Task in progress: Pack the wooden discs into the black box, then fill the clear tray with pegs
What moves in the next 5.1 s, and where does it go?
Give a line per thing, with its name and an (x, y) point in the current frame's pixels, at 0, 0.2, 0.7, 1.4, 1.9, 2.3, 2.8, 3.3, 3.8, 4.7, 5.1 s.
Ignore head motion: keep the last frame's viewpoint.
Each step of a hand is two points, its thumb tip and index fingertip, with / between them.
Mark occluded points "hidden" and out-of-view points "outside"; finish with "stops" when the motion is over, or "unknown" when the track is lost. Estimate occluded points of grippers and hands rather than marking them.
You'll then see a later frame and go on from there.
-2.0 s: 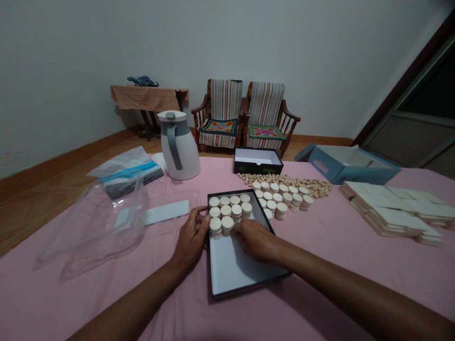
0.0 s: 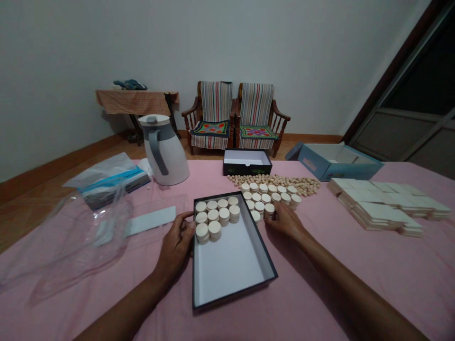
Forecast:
stack of wooden discs: (269, 211) (269, 211) (261, 210) (228, 230) (226, 229) stops
right hand: (269, 215)/(270, 211) (271, 218)/(268, 212) (263, 222)/(263, 220) (228, 245)/(228, 231) (235, 241)/(230, 230) (246, 245)/(235, 240) (239, 252)/(228, 253) (232, 234)/(235, 212) (235, 209)/(235, 211) (232, 198)/(237, 199) (244, 209)/(238, 205)

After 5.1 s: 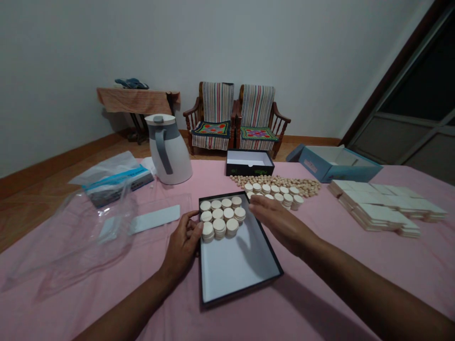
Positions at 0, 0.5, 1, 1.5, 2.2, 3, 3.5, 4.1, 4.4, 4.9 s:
right hand: (251, 208)/(243, 204) (249, 247)/(243, 248) (247, 226)/(245, 230) (243, 247)/(241, 249) (232, 248)/(223, 251) (268, 216)/(257, 215) (308, 205)/(309, 197) (291, 205)/(291, 200) (292, 204)/(291, 201) (298, 210)/(300, 209)

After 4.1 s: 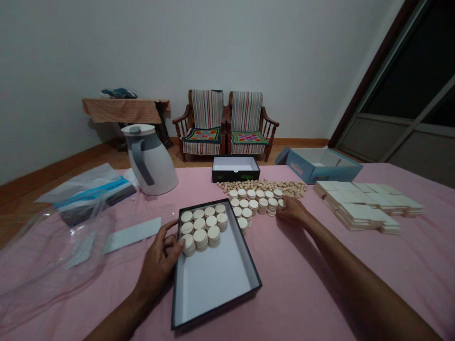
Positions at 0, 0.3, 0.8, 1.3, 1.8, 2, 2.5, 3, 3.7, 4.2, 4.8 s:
stack of wooden discs: (281, 206) (281, 206) (284, 208) (221, 236) (218, 248) (212, 256) (209, 260) (213, 257) (208, 258) (210, 268) (212, 266)
left hand: (187, 239)/(181, 222) (187, 239)/(180, 219) (187, 241)/(180, 221) (180, 250)/(175, 221) (180, 249)/(179, 225) (180, 248)/(178, 224) (194, 269)/(198, 273) (200, 268)/(191, 280) (193, 280)/(191, 290) (192, 288)/(198, 300) (161, 239)/(167, 234)
right hand: (277, 211)/(277, 205) (278, 209)/(277, 206) (282, 215)/(285, 214) (226, 246)/(224, 235) (227, 259)/(224, 245) (227, 257)/(224, 248) (225, 259)/(222, 259) (231, 276)/(230, 275) (226, 270)/(220, 266) (228, 276)/(214, 262) (222, 273)/(214, 264)

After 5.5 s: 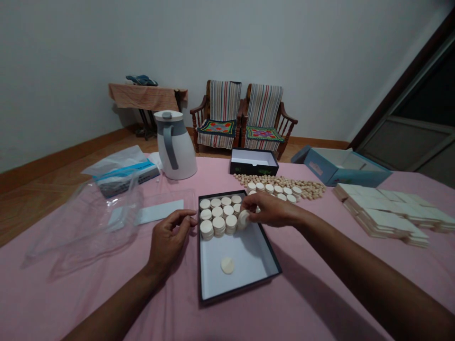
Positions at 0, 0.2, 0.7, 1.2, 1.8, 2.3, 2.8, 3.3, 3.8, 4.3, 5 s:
left hand: (193, 217)/(196, 215) (192, 217)/(194, 216) (194, 220)/(197, 216) (241, 231)/(248, 228) (242, 225)/(244, 228) (241, 225)/(242, 227) (240, 227)/(243, 227) (242, 226)/(246, 224) (241, 227)/(245, 226) (239, 227)/(243, 226) (246, 235)/(246, 235)
right hand: (251, 219)/(245, 218) (249, 219)/(242, 215) (247, 218)/(242, 217) (245, 220)/(242, 218) (242, 213)/(242, 216) (242, 212)/(243, 217) (249, 206)/(246, 209) (250, 215)/(244, 213) (252, 216)/(243, 213) (252, 216)/(242, 212) (277, 214)/(273, 215)

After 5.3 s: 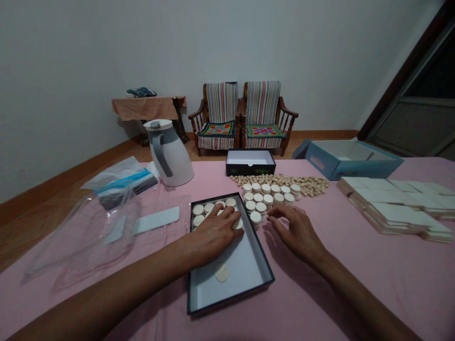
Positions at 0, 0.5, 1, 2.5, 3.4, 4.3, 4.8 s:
stack of wooden discs: (289, 199) (289, 199) (289, 199) (289, 199) (289, 202) (234, 239) (203, 266)
single wooden disc: (222, 272) (226, 248) (230, 226) hidden hidden hidden hidden
left hand: (238, 237)/(242, 235) (219, 269)/(224, 276) (229, 233)/(235, 226) (223, 218)/(226, 205) (178, 215)/(181, 210) (188, 222)/(191, 215) (185, 223)/(190, 217)
right hand: (273, 220)/(269, 220) (274, 220)/(268, 220) (276, 220)/(270, 222) (279, 219)/(275, 220) (287, 204)/(289, 200) (236, 249)/(233, 241) (212, 272)/(201, 257)

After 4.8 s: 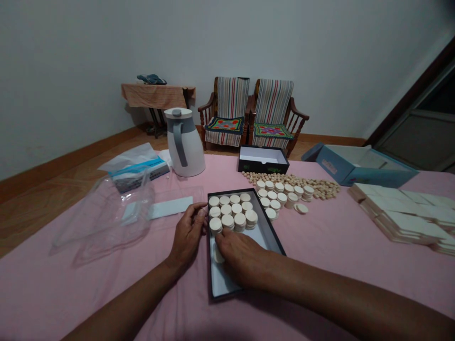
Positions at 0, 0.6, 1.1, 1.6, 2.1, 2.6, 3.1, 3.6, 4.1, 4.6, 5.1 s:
stack of wooden discs: (219, 254) (222, 254) (218, 243) stops
right hand: (229, 260)/(217, 246) (248, 269)/(234, 274) (245, 250)/(230, 252) (256, 216)/(251, 217) (260, 221)/(253, 220) (259, 220)/(254, 221) (260, 221)/(254, 222) (258, 219)/(254, 223) (256, 217)/(257, 224) (259, 226)/(259, 232) (253, 241)/(251, 242)

